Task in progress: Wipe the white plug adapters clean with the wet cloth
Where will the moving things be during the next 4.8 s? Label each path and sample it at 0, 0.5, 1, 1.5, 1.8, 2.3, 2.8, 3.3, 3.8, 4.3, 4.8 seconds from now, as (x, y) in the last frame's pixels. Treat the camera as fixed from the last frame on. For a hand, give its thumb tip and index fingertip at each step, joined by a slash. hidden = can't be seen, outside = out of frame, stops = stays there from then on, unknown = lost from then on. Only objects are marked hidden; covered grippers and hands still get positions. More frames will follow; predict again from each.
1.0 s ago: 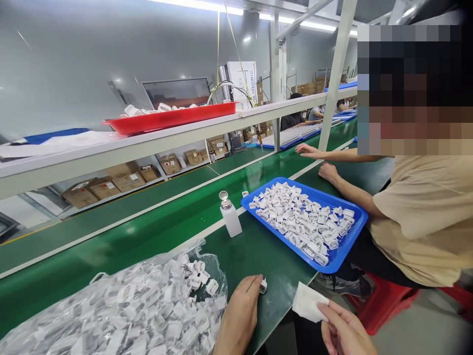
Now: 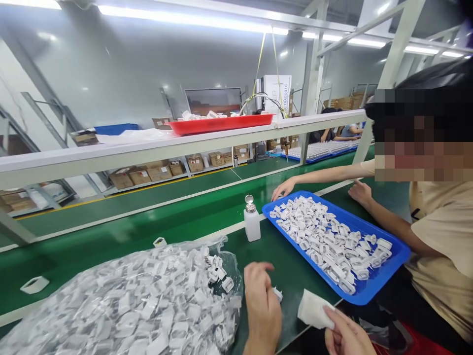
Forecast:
white wiping cloth: (316, 311) (296, 245) (297, 219) (295, 223) (295, 225) (297, 227) (298, 240) (296, 265) (306, 276) (301, 309) (282, 308)
white dispenser bottle with metal cap: (252, 222) (249, 213) (262, 205) (262, 200) (263, 200) (262, 209) (258, 222) stops
white plug adapter: (277, 294) (277, 294) (277, 294) (277, 294) (277, 294) (277, 294) (277, 294) (277, 294) (280, 292) (275, 312) (267, 313)
left hand: (263, 285)/(269, 281) (255, 211)/(247, 209) (269, 212)/(283, 196) (274, 212)/(292, 196) (278, 212)/(294, 196) (274, 218)/(289, 204) (267, 220)/(259, 209) (256, 218)/(243, 208) (282, 299)/(276, 283) (273, 317)/(268, 303) (266, 315)/(270, 309)
right hand: (320, 297)/(318, 316) (302, 239)/(297, 243) (304, 210)/(297, 210) (303, 213)/(297, 212) (302, 213)/(296, 212) (304, 214)/(298, 214) (304, 231)/(299, 231) (303, 257)/(298, 258) (312, 276)/(309, 290) (304, 332)/(302, 303) (284, 330)/(289, 302)

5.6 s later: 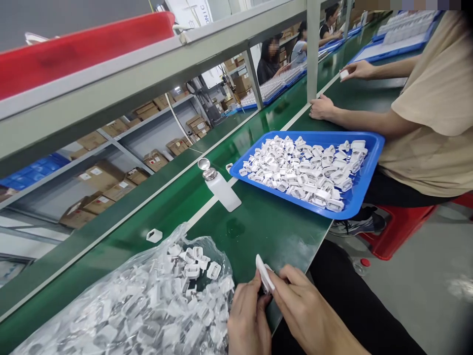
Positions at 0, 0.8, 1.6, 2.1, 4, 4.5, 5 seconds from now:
white wiping cloth: (264, 273) (295, 253) (278, 288) (269, 271) hidden (297, 283) (264, 273)
white plug adapter: (264, 285) (275, 285) (270, 273) (264, 265) (265, 323) (261, 289) (263, 285)
left hand: (257, 293)/(264, 274) (273, 278)/(274, 296) (262, 286)/(268, 273) (262, 281)/(263, 268) (274, 349)/(257, 299) (267, 302)/(253, 283) (261, 294)/(260, 279)
right hand: (276, 288)/(259, 268) (307, 261)/(313, 285) (293, 314)/(281, 282) (286, 288)/(268, 261) unknown

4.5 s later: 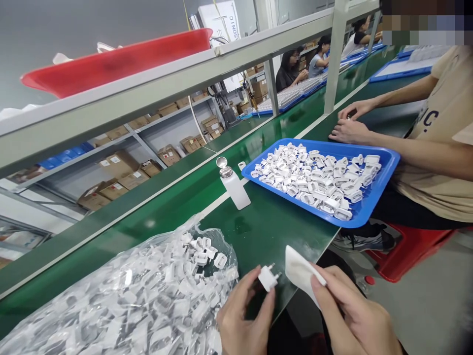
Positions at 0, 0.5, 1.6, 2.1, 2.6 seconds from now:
white wiping cloth: (302, 273) (271, 266) hidden hidden (369, 215)
white plug adapter: (268, 278) (268, 276) (269, 282) (294, 233) (316, 191)
left hand: (272, 289)/(260, 272) (266, 283)/(266, 270) (283, 288)/(267, 277) unknown
right hand: (316, 284)/(301, 268) (279, 270)/(265, 259) unknown

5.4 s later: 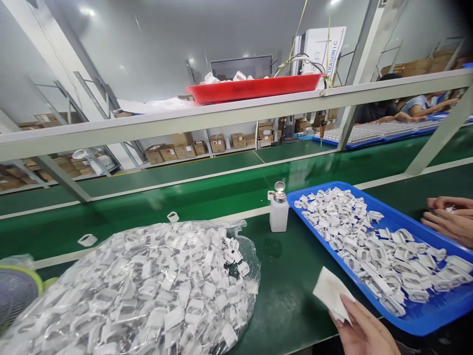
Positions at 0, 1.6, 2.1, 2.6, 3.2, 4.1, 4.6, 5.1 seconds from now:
white wiping cloth: (333, 294) (299, 267) (298, 268) (300, 271) (307, 270) (288, 289) (285, 289) (324, 323)
white plug adapter: hidden hidden hidden hidden (283, 290) (283, 300) (282, 304) (286, 302)
right hand: (337, 292)/(336, 288) (305, 266)/(299, 259) (303, 269)/(298, 259) (306, 270)/(297, 261) (314, 268)/(303, 260) (296, 308)/(284, 287) (294, 311)/(277, 289) (337, 334)/(317, 320)

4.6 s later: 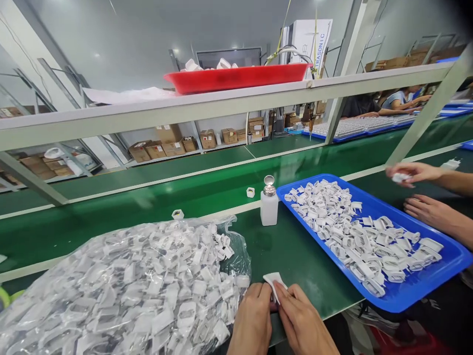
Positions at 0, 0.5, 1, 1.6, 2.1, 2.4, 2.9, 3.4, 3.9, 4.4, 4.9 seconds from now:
white wiping cloth: (275, 283) (312, 313) (330, 319) (363, 329) (348, 310) (361, 295) (374, 291) (354, 299) (356, 321) (340, 285) (350, 299)
white plug adapter: (272, 298) (276, 295) (281, 294) (294, 309) (319, 312) (344, 299) (328, 277) (338, 304) (337, 312) (324, 282) (338, 309)
left hand: (260, 305)/(275, 300) (272, 301)/(276, 299) (274, 301)/(275, 296) (295, 317)/(289, 291) (333, 332)/(312, 296) (360, 320)/(332, 287) (321, 273)/(329, 279) (352, 314)/(334, 299) (333, 321)/(344, 321) (325, 289)/(324, 280) (329, 297)/(341, 311)
right hand: (283, 304)/(267, 284) (324, 322)/(305, 310) unknown

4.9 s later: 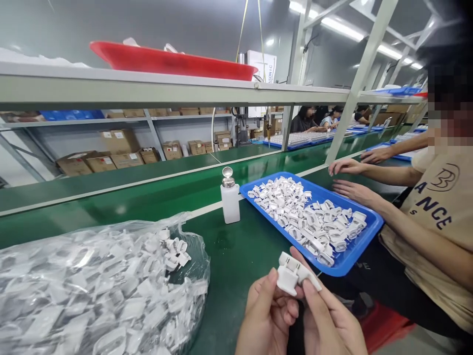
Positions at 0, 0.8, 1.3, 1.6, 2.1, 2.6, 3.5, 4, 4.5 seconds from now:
white wiping cloth: (302, 270) (359, 296) (285, 312) (271, 349) (293, 318) (374, 282) (252, 277) (244, 284) (247, 267)
white plug adapter: (287, 279) (303, 217) hidden hidden hidden hidden hidden hidden hidden
white plug adapter: hidden hidden hidden hidden (252, 277) (258, 276) (241, 283) (230, 285) (241, 285)
left hand: (277, 267)/(292, 282) (315, 235)/(295, 207) (206, 262)/(204, 251) (206, 260)/(204, 249) (252, 263)/(245, 272) (260, 253)/(255, 275) (234, 290)/(247, 273) (229, 294)/(241, 282) (232, 299)/(240, 276)
right hand: (305, 282)/(294, 260) (367, 291)/(354, 286) (295, 312)/(281, 304) (280, 339)/(262, 333) (299, 310)/(286, 313) (397, 295)/(364, 293) (259, 294)/(239, 273) (251, 300)/(234, 279) (252, 275)/(239, 265)

